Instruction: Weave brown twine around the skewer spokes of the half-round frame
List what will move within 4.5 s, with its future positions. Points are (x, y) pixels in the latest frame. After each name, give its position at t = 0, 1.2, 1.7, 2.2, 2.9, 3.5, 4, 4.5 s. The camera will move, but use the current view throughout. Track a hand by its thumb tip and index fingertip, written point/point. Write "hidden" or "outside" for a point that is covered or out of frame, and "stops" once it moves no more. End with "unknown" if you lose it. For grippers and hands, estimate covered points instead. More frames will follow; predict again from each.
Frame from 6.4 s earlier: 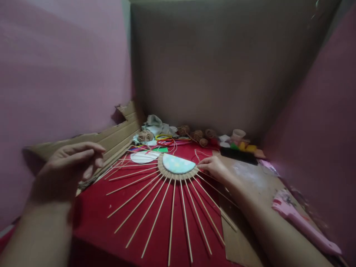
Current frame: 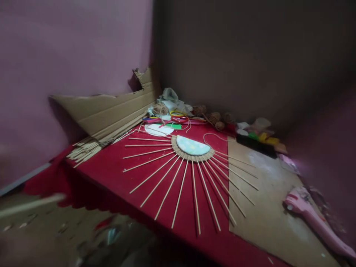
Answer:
half-round frame with skewer spokes: (192, 151) (192, 151) (192, 151) (192, 151) (192, 152) (191, 152) (190, 151) (190, 142)
brown twine strand: (208, 135) (208, 135) (208, 135) (208, 135) (211, 133) (229, 136) (235, 154) (237, 156)

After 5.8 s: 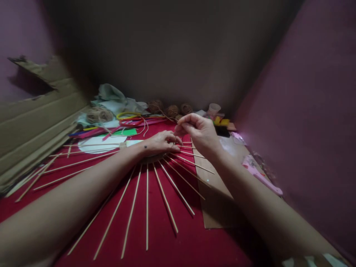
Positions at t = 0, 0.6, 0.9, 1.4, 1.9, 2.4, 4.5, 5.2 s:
brown twine strand: (177, 128) (176, 123) (176, 135) (176, 146) (174, 151) (195, 159) (230, 196) (197, 196)
left hand: (178, 147)/(179, 147) (173, 138)/(173, 143) (174, 146)/(171, 151) (175, 154)/(169, 161) (177, 156)/(173, 162) (195, 173)/(194, 174) (214, 162)/(209, 161) (172, 154)/(175, 145)
right hand: (180, 124)/(179, 126) (174, 145)/(170, 145) (175, 146)/(169, 146) (174, 146)/(168, 146) (172, 150)/(170, 153) (179, 156)/(173, 155) (175, 153)/(173, 151) (173, 159)/(175, 153)

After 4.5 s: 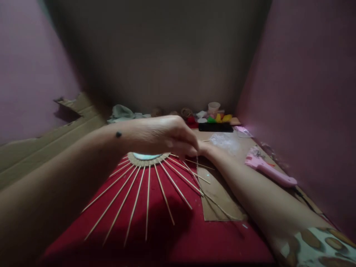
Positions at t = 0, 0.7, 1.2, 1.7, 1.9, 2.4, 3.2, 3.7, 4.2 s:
brown twine strand: (198, 174) (199, 190) (198, 189) (207, 161) (201, 166) (196, 159) (208, 163) (210, 160) (210, 159)
left hand: (195, 151)/(194, 152) (173, 153)/(176, 145) (173, 154)/(174, 153) stops
right hand: (175, 153)/(174, 151) (174, 158)/(175, 153) (176, 160)/(179, 159) (228, 128)/(223, 130) (201, 151)/(197, 153) (205, 161)/(203, 166) (224, 167)/(222, 171) (228, 176)/(228, 184) (229, 172)/(225, 174)

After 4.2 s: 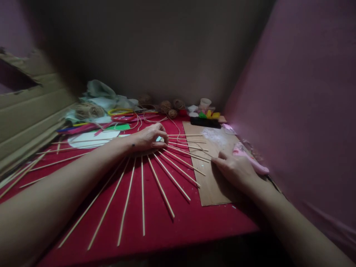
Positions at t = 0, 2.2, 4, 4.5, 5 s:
brown twine strand: (203, 152) (178, 121) (194, 173) (185, 187) (160, 147)
left hand: (167, 146)/(166, 145) (155, 145)/(153, 147) unknown
right hand: (220, 163)/(215, 166) (188, 100)/(188, 103) (210, 182)/(210, 191) (198, 202)/(198, 213) (172, 144)/(182, 153)

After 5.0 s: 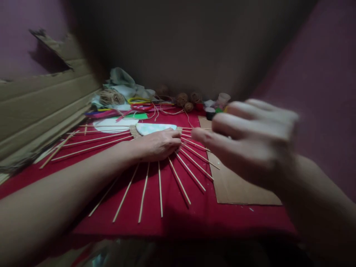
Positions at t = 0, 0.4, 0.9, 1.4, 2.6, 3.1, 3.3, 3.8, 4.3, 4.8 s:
brown twine strand: (188, 135) (169, 112) (181, 112) (178, 133) (233, 192) (158, 141) (129, 121) (134, 118) (130, 136) (146, 133)
left hand: (177, 146)/(178, 151) (177, 137)/(175, 143) (170, 138)/(167, 141) (174, 152)/(173, 153) (217, 210)/(214, 211) unknown
right hand: (204, 132)/(209, 144) (169, 86)/(172, 89) (192, 101)/(191, 102) (172, 148)/(168, 149) (182, 150)/(180, 155) (179, 149)/(174, 143) (179, 149)/(172, 142) (178, 149)/(166, 143) (178, 149)/(163, 147) (177, 148)/(163, 148)

